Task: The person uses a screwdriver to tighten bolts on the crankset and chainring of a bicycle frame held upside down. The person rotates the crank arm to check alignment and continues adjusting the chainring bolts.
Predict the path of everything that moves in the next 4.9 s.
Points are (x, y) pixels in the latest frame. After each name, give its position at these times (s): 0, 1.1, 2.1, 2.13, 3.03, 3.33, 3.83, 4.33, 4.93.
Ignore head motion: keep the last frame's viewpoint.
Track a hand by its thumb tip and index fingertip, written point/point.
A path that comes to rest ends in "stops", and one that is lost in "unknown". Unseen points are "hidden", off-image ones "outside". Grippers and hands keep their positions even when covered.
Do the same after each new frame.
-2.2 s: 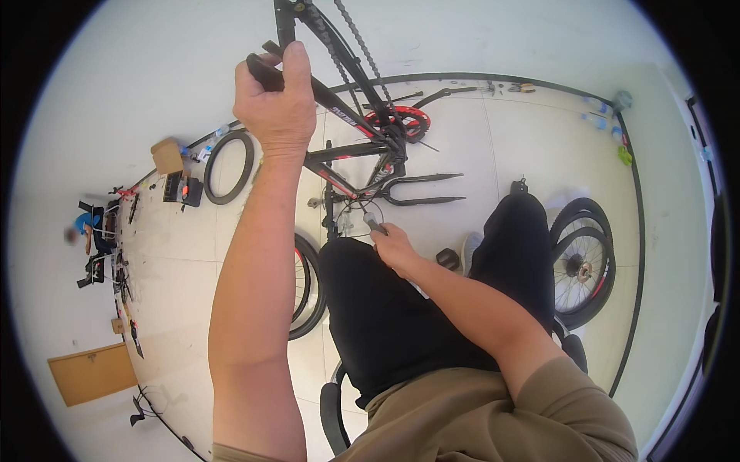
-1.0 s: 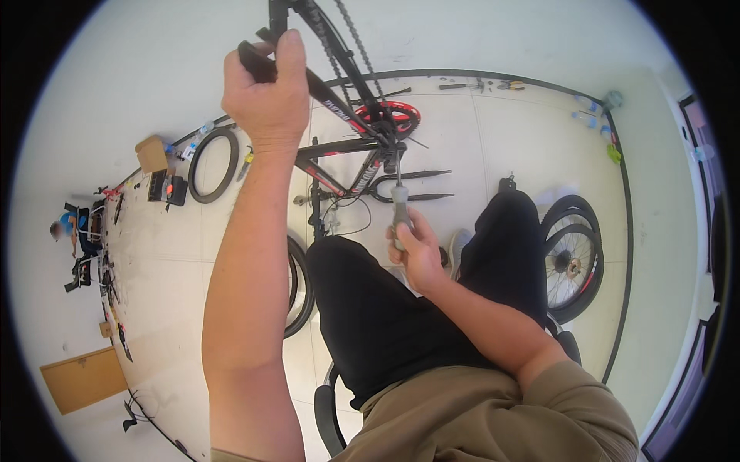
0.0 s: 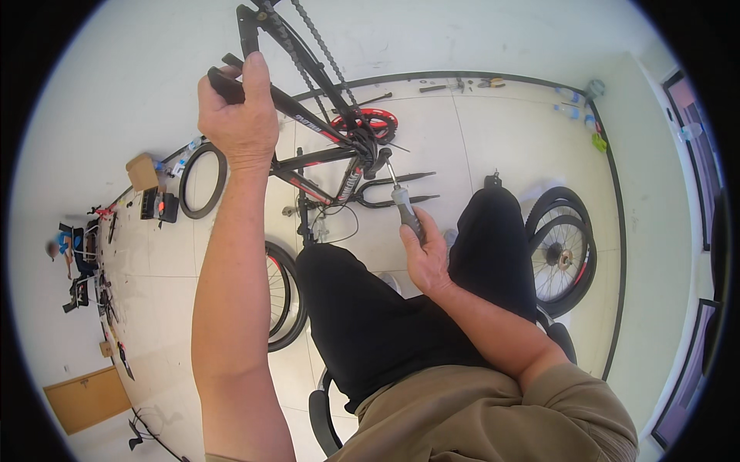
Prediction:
gray-handled screwdriver: (401, 200) (411, 234) (405, 223) (405, 221) (379, 211) (372, 223) (400, 217) (436, 209) (437, 205)
right hand: (403, 229)/(411, 210) (411, 235)/(410, 237) (407, 236)/(404, 233) (407, 235)/(405, 232) (378, 224)/(377, 222) (374, 231)/(371, 228) (403, 238)/(405, 230) (430, 231)/(435, 222) (430, 224)/(439, 214)

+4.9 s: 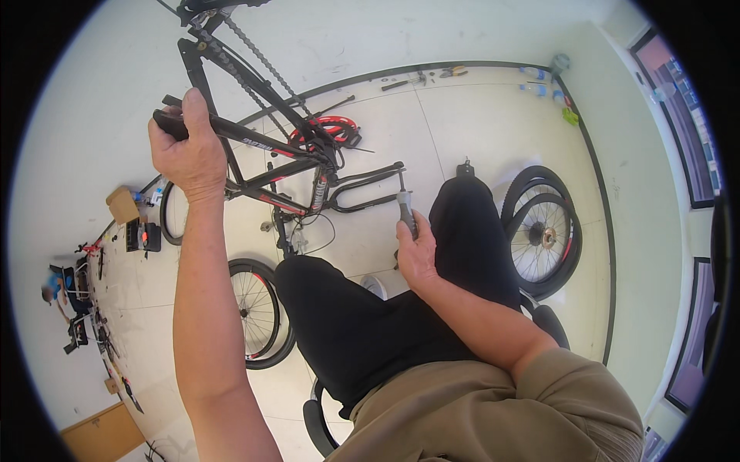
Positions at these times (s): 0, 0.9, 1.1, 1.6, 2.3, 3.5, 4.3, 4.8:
black bicycle frame: (282, 156) (275, 161) (272, 164) (279, 165) (287, 171) (280, 171) (302, 143) (302, 144)
gray-handled screwdriver: (405, 202) (392, 214) (393, 212) (420, 180) (422, 192) (359, 142) (346, 120) (358, 117)
bicycle chain: (272, 69) (272, 69) (272, 69) (272, 69) (272, 69) (272, 69) (293, 66) (293, 64)
right hand: (400, 223)/(408, 211) (395, 221)/(392, 226) (398, 217)/(396, 226) (435, 194)/(425, 197) (401, 206)/(395, 204) (338, 158)/(334, 144) (345, 133)/(346, 131) (355, 131)/(357, 129)

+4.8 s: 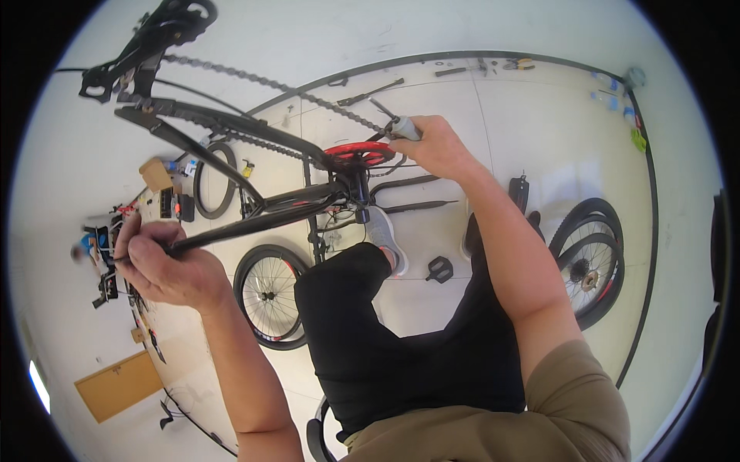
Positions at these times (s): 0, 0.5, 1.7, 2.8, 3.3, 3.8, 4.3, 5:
gray-handled screwdriver: (402, 127) (404, 133) (394, 140) (399, 136) (408, 138) (406, 149) stops
left hand: (127, 240)/(137, 216) (130, 231)/(154, 217) (129, 231)/(137, 205) (128, 230)/(136, 206) (127, 228)/(135, 203) (127, 232)/(136, 207) (126, 231)/(135, 208) (245, 280)/(180, 280)
right hand: (397, 146)/(401, 140) (401, 151)/(405, 146) (394, 156)/(397, 143) (397, 154)/(404, 144) (403, 153)/(404, 147) (394, 162)/(401, 154) stops

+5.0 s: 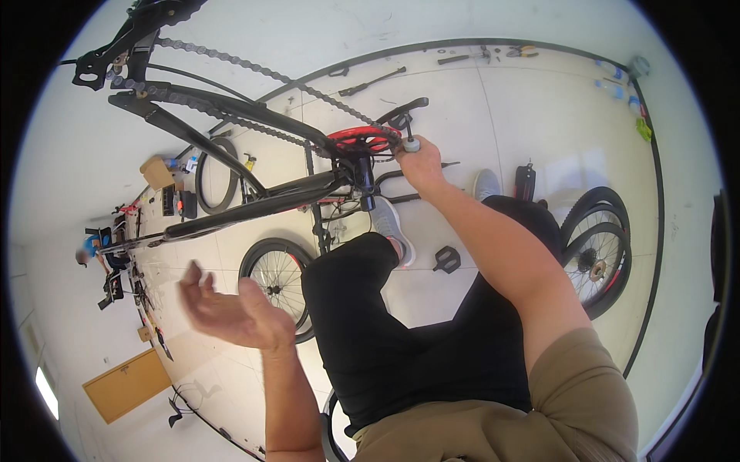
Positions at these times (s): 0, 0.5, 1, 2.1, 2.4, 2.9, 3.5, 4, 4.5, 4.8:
bicycle chain: (295, 83) (294, 82) (289, 90) (285, 91) (285, 89) (285, 92) (283, 91) (284, 83) (282, 92) (280, 95)
left hand: (245, 277)/(179, 280) (293, 178)/(283, 165) (303, 154)/(308, 154) (259, 164)/(277, 168) (252, 166)/(246, 156) (224, 169)/(229, 155) (230, 168)/(237, 155) (305, 154)/(310, 155) (310, 162)/(309, 156) (318, 164)/(315, 158)

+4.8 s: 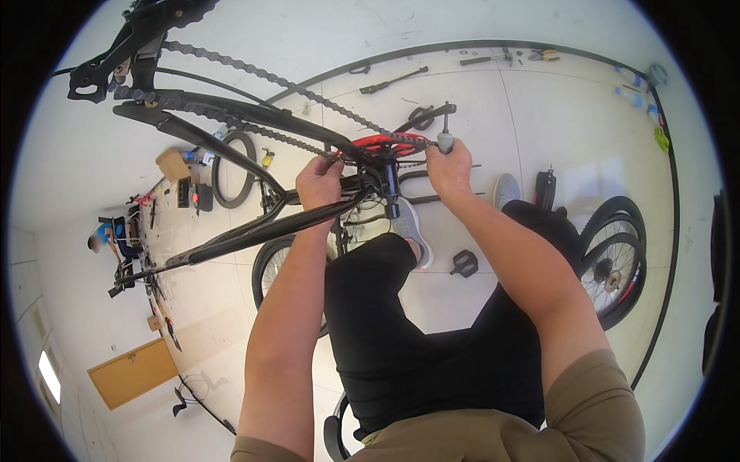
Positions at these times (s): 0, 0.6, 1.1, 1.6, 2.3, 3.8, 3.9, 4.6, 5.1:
gray-handled screwdriver: (445, 140) (441, 137) (439, 135) (436, 132) (496, 121) (532, 96) (532, 96) (432, 55) (419, 42)
bicycle chain: (303, 90) (305, 93) (305, 91) (307, 106) (365, 86) (373, 87) (370, 88) (324, 110) (317, 120)
right hand: (430, 148)/(438, 148) (427, 146)/(434, 148) (431, 148)/(437, 147) (445, 148)/(443, 142) (496, 137)/(496, 134) (504, 83)/(494, 88) (502, 82)/(491, 87) (394, 46)/(399, 71) (384, 49)/(391, 62)

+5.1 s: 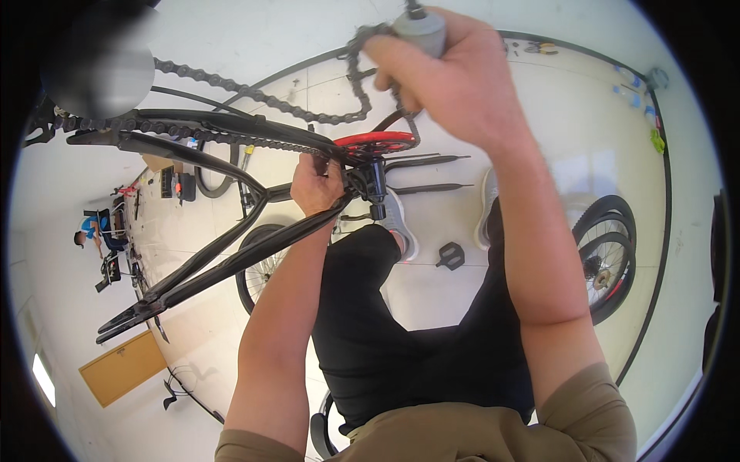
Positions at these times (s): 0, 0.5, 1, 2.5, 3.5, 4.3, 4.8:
gray-handled screwdriver: (419, 35) (466, 28) (383, 71) (367, 79) (401, 105) (385, 127) (394, 118)
bicycle chain: (301, 113) (321, 87) (256, 122) (253, 120) (292, 72) (264, 93) (266, 87)
left hand: (336, 156)/(326, 151) (336, 156)/(328, 149) (333, 155)/(325, 152) (350, 149)/(339, 120) (345, 135)/(346, 128) (344, 142)/(346, 128) (330, 152)/(326, 130)
right hand: (378, 41)/(384, 56) (415, 19)/(421, 46) (341, 87)/(349, 97) (332, 88)/(331, 87) (381, 131)/(375, 116) (374, 140)/(379, 122) (366, 134)/(370, 130)

